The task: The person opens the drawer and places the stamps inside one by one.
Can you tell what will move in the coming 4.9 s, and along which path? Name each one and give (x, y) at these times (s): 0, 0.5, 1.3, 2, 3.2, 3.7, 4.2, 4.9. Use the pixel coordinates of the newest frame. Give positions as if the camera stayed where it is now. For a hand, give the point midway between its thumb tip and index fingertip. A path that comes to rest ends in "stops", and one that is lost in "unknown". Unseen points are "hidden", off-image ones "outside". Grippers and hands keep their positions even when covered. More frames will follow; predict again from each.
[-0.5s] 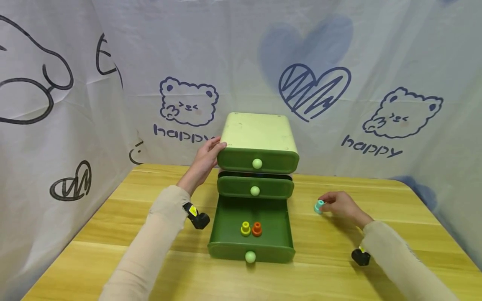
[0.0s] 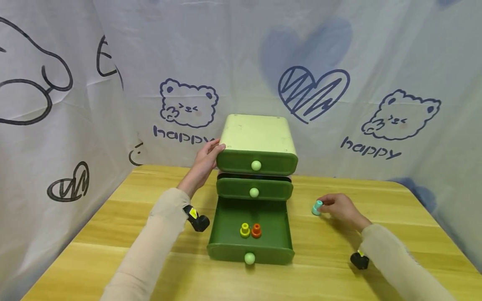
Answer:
light blue stamp: (317, 208) (316, 209) (303, 210) (296, 215) (275, 227) (268, 231) (263, 230) (264, 229)
right hand: (312, 202) (309, 203) (298, 205) (291, 211) (272, 224) (266, 227) (261, 226) (263, 221)

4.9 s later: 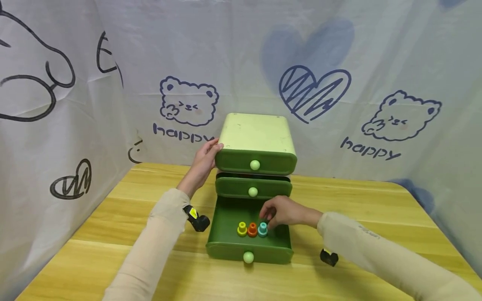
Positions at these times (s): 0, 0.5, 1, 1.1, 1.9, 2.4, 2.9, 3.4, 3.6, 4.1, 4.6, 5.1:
light blue stamp: (263, 229) (263, 229) (263, 229) (263, 229) (263, 229) (261, 224) (262, 208) (263, 203) (263, 202) hidden hidden hidden
green drawer with round knob: (249, 233) (249, 233) (249, 233) (249, 233) (250, 233) (249, 228) (251, 213) (251, 209) (252, 207) (252, 204) (251, 202) (252, 199)
right hand: (262, 220) (260, 221) (245, 238) (243, 242) (244, 259) (242, 252) (245, 227) (244, 221) (245, 218) (245, 211) (247, 210) (246, 205)

